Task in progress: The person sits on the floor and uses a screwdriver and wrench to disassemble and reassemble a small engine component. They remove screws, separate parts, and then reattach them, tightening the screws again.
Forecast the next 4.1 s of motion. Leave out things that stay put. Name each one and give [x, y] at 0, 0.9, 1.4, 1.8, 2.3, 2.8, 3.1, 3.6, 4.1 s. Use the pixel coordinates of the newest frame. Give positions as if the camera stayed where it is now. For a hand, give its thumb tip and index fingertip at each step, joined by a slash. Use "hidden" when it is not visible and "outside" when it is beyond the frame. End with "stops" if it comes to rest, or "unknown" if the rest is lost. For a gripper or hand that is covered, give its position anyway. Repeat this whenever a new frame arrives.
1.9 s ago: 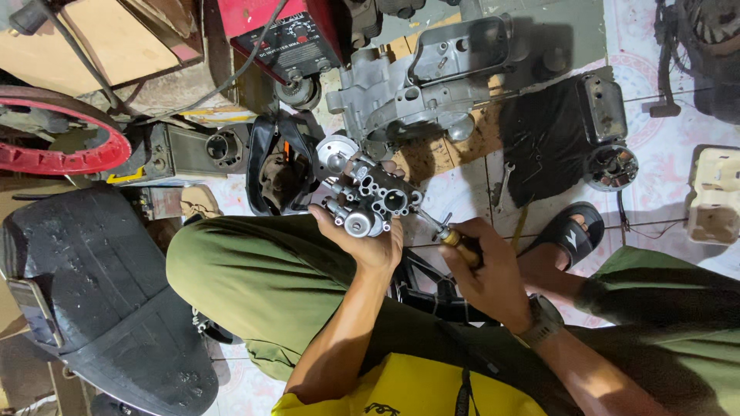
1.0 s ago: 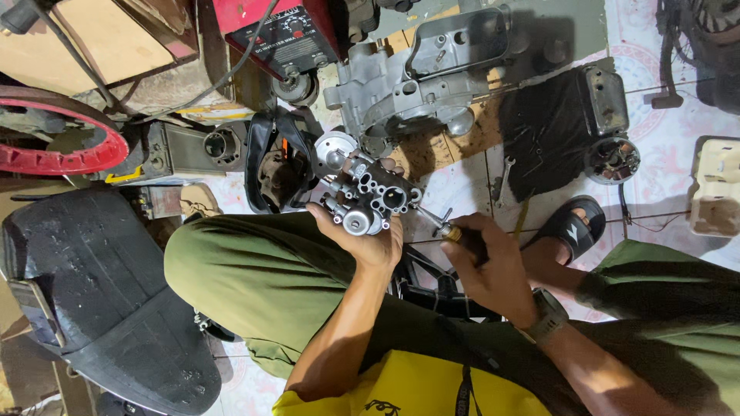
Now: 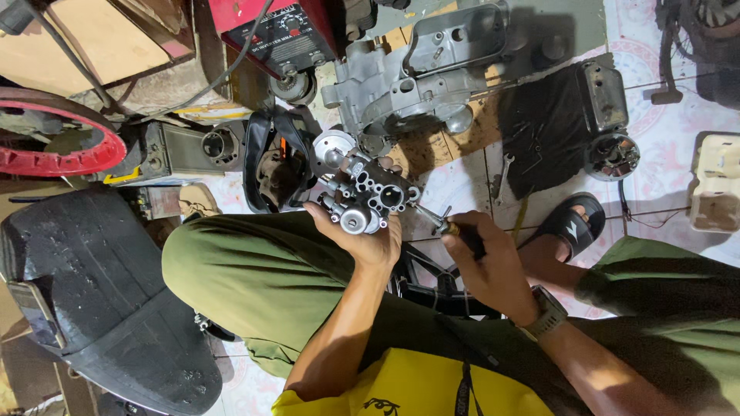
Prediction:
right hand: [450, 241]/[451, 228] [452, 244]/[456, 223] [451, 246]/[457, 228] [450, 246]/[460, 227] [447, 245]/[460, 227] [446, 249]/[457, 227] [460, 243]/[452, 235] [450, 247]/[455, 231] [462, 232]/[441, 235]

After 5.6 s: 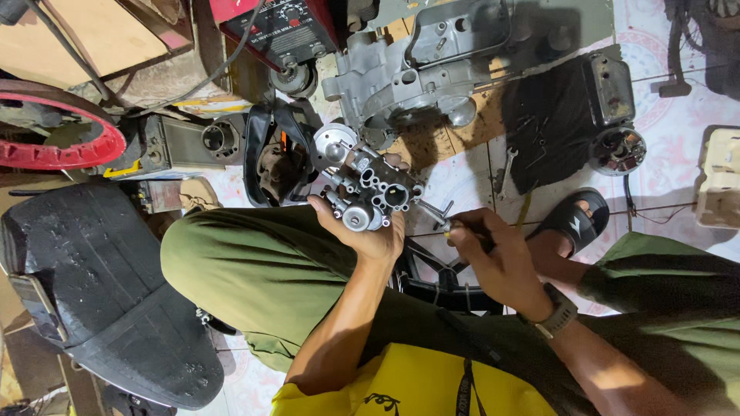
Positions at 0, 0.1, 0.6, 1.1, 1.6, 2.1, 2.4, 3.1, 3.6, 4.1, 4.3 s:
metal carburetor: [370, 190] [371, 190] [369, 189] [372, 179] [432, 187] [446, 203] [448, 213] [472, 1] [451, 8] [441, 26] [442, 29]
yellow and black screwdriver: [453, 229] [452, 231] [455, 230] [455, 207] [464, 208] [470, 209] stops
left hand: [322, 207]/[348, 162] [321, 208]/[349, 162] [318, 206]/[349, 164] [318, 186]/[354, 149] [422, 210]/[395, 168] [408, 209]/[416, 181] [402, 185]/[424, 173] [477, 65]/outside [437, 58]/outside [427, 74]/[431, 2] [427, 77]/[431, 11]
right hand: [461, 233]/[454, 227] [465, 228]/[449, 229] [450, 245]/[456, 230] [449, 213]/[455, 205] [475, 212]/[480, 200] [487, 177]/[462, 139] [468, 200]/[443, 183] outside outside [460, 12]/outside [460, 18]/[457, 3]

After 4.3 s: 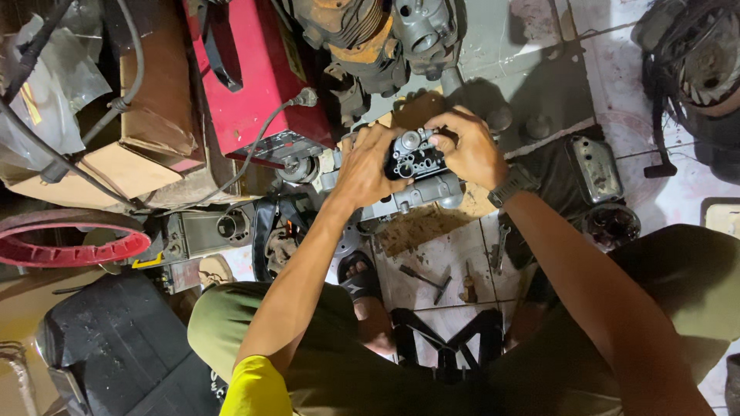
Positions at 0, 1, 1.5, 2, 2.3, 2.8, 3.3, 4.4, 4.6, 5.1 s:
left hand: [406, 194]/[404, 141] [410, 163]/[405, 143] [410, 155]/[410, 137] [427, 158]/[428, 136] stops

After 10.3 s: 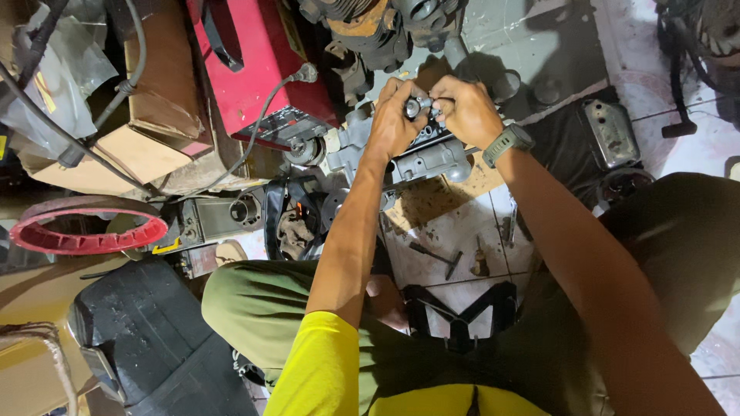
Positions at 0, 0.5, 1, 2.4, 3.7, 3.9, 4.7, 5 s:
left hand: [431, 114]/[427, 98] [427, 113]/[427, 98] [414, 93]/[413, 74] [421, 178]/[415, 157] [405, 177]/[398, 158] [396, 177]/[391, 158] stops
right hand: [432, 99]/[425, 95] [436, 103]/[428, 102] [477, 87]/[454, 84] [543, 213]/[536, 203] [548, 214]/[549, 208] [550, 215]/[552, 209] [554, 199]/[551, 194] [554, 200]/[553, 197]

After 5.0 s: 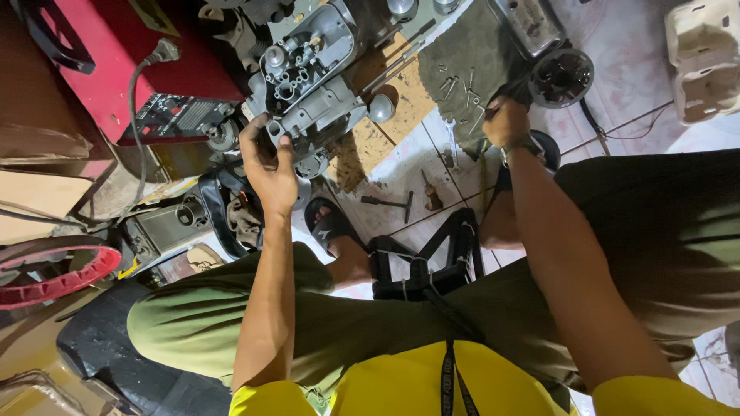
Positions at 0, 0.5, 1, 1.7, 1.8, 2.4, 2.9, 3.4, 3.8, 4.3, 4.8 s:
T-handle socket wrench: [390, 203] [390, 203] [390, 203] [390, 203] [390, 203] [390, 203] [390, 203] [381, 201] [371, 196] [309, 144] [272, 61]
metal mounting bolt: [478, 120] [472, 101] [414, 88] [283, 59] [266, 78] hidden hidden hidden hidden hidden hidden
left hand: [282, 143]/[263, 122] [284, 142]/[264, 121] [260, 138]/[249, 114] [249, 121]/[252, 101] [246, 122]/[248, 101] [237, 120]/[244, 101] [244, 118]/[251, 103] [261, 118]/[278, 112] [247, 115]/[254, 102] [237, 114]/[252, 104] [238, 115]/[252, 104]
right hand: [484, 112]/[484, 108] [467, 107]/[465, 96] [449, 83]/[454, 79] [290, 58]/[295, 48] [273, 87]/[275, 83] [260, 103]/[277, 106] [296, 74]/[293, 76] [384, 209]/[392, 193] [380, 209]/[384, 206] [300, 182]/[307, 194] [257, 80]/[260, 84]

